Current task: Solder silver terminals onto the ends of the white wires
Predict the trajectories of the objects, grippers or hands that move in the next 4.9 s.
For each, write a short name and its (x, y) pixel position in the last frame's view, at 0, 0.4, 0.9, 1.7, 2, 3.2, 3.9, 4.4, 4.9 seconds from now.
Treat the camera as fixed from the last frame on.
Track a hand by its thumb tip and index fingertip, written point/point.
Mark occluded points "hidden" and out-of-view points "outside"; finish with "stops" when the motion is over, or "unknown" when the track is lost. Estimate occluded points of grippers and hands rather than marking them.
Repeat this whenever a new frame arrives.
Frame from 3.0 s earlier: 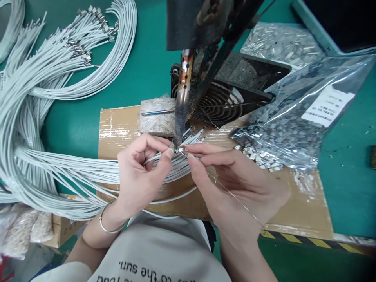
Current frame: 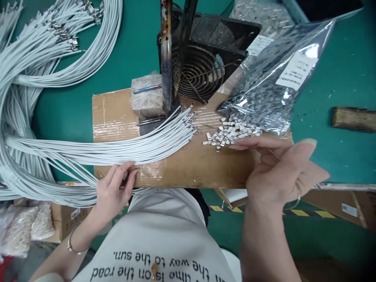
thin solder wire: (298, 192) (252, 169) (251, 188) (227, 168) (247, 169) (220, 175) (220, 175) (220, 173) (213, 169)
white wire: hidden (104, 167) (170, 190) (164, 172) (138, 179) (158, 166) (160, 165) (158, 164) (159, 162)
small silver terminal: hidden hidden (209, 137) (195, 156) (207, 155) (182, 162) stops
left hand: (133, 172)/(136, 164) (125, 167)/(132, 168) (200, 190)/(196, 188) (192, 167)/(179, 167) (206, 197)/(199, 204) (188, 165)/(171, 167) (186, 160)/(173, 166) (183, 156)/(170, 164) (178, 160)/(170, 165)
right hand: (303, 140)/(234, 144) (214, 144)/(212, 142) (212, 143)/(208, 146) (195, 155)/(192, 154) (207, 152)/(208, 150) (185, 162)/(181, 157) (187, 162)/(181, 157) (189, 159)/(183, 155) (183, 160)/(181, 157)

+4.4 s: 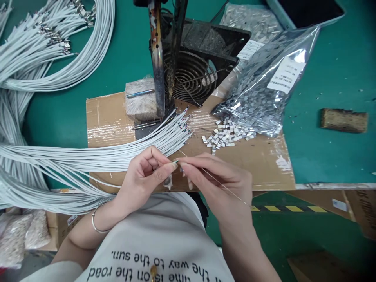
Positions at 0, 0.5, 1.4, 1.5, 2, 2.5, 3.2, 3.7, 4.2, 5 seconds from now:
thin solder wire: (215, 179) (208, 174) (218, 179) (215, 178) (203, 174) (215, 179) (213, 169) (207, 171) (200, 179) (220, 168)
white wire: (154, 170) (155, 167) (155, 171) (155, 172) (151, 166) (153, 167) (149, 161) (153, 163) stops
small silver terminal: (179, 164) (179, 167) (180, 170) (179, 169) (174, 163) (177, 164) (176, 159) (173, 160) (173, 160) (180, 157)
left hand: (178, 162)/(166, 170) (174, 166)/(166, 170) (174, 167)/(167, 171) (175, 165)/(168, 171) (172, 157)/(168, 163) (173, 164)/(170, 167) (171, 156)/(165, 160) (173, 155)/(165, 159) (175, 156)/(166, 161) (171, 158)/(169, 162)
right hand: (184, 164)/(178, 161) (179, 166)/(177, 163) (179, 170)/(180, 169) (179, 168)/(179, 168) (178, 165)/(172, 160) (181, 164)/(171, 160) (179, 158)/(176, 153) (174, 158)/(173, 157) (176, 165)/(171, 157) (185, 156)/(183, 153)

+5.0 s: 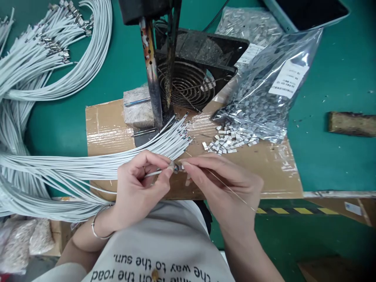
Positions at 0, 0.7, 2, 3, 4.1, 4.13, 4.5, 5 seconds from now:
thin solder wire: (221, 181) (219, 181) (204, 171) (202, 156) stops
white wire: (152, 174) (153, 172) (138, 151) (136, 144) stops
small silver terminal: (179, 168) (178, 167) (163, 141) (162, 132) stops
left hand: (171, 168)/(168, 173) (173, 168)/(169, 174) (160, 144)/(154, 147) (160, 136)/(155, 139) stops
right hand: (185, 166)/(182, 164) (183, 165)/(179, 164) (177, 151)/(180, 158) (177, 140)/(181, 148) stops

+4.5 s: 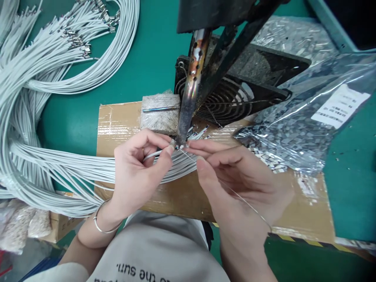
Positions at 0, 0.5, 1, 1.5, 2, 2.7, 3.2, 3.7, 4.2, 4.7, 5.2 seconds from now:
thin solder wire: (230, 189) (230, 189) (230, 188) (232, 189) (229, 188) (229, 189) (229, 189) (226, 189) outside (339, 270) (278, 234)
white wire: (150, 156) (150, 156) (151, 156) (151, 157) (150, 157) (151, 157) (150, 158) (151, 160) (178, 229) (169, 235) (169, 235)
white wire: hidden hidden hidden hidden hidden hidden hidden hidden hidden (126, 182) (174, 227)
small silver terminal: (182, 146) (182, 147) (182, 147) (182, 148) (181, 148) (183, 148) (182, 149) (182, 151) (217, 251) hidden hidden
left hand: (174, 149)/(171, 154) (174, 151)/(171, 154) (176, 153)/(171, 155) (176, 154)/(171, 156) (175, 152)/(171, 156) (176, 155)/(172, 157) (173, 152)/(171, 157) (174, 153)/(171, 160) (190, 226)/(196, 233) (141, 182)/(149, 185) (180, 236)/(188, 222)
right hand: (194, 161)/(201, 170) (195, 159)/(202, 169) (195, 159)/(201, 168) (195, 158)/(199, 167) (192, 158)/(198, 166) (193, 158)/(198, 165) (191, 157)/(194, 164) (192, 158)/(196, 168) outside/(295, 167) (351, 191)/(262, 173) (223, 182)/(225, 184)

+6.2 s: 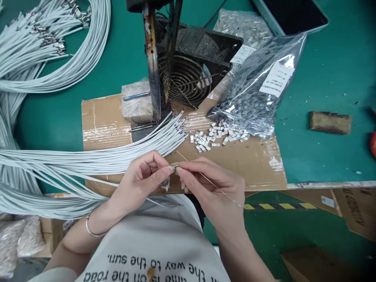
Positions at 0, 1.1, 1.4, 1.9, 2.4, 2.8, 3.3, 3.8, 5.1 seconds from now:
thin solder wire: (210, 181) (211, 179) (203, 189) (213, 175) (213, 175) (215, 179) (225, 176) (219, 174) (218, 171)
white wire: (152, 173) (155, 178) (153, 171) (151, 166) (151, 167) (153, 168) (153, 166) (154, 166) (151, 164)
small silver terminal: (176, 169) (177, 170) (174, 166) (179, 167) (180, 168) (178, 171) (185, 166) (181, 167) (183, 160)
left hand: (178, 165)/(166, 176) (173, 167)/(166, 177) (173, 163)/(171, 167) (172, 161)/(169, 167) (172, 161)/(168, 167) (170, 165)/(169, 168) (170, 163)/(169, 166) (169, 163)/(169, 167) (167, 157)/(162, 162)
right hand: (179, 170)/(174, 168) (177, 169)/(176, 172) (176, 170)/(172, 165) (181, 165)/(179, 164) (183, 164)/(180, 165) (183, 167)/(171, 160) (186, 163)/(178, 157) (184, 164)/(177, 166) (185, 159)/(182, 156)

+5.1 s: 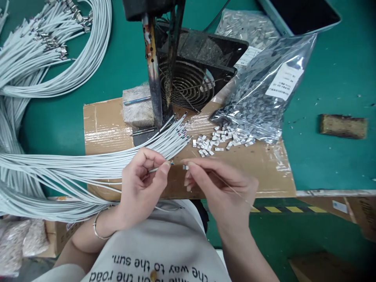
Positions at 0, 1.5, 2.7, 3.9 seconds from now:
thin solder wire: (222, 179) (221, 179) (206, 169) (205, 162)
white wire: (152, 171) (154, 169) (141, 150) (140, 148)
small silver terminal: (186, 167) (178, 166) (164, 141) (163, 137)
left hand: (168, 163)/(164, 169) (172, 168)/(170, 172) (158, 144)/(155, 147) (155, 143)/(154, 146)
right hand: (187, 165)/(184, 163) (182, 164)/(179, 161) (177, 157)/(184, 159) (177, 149)/(181, 154)

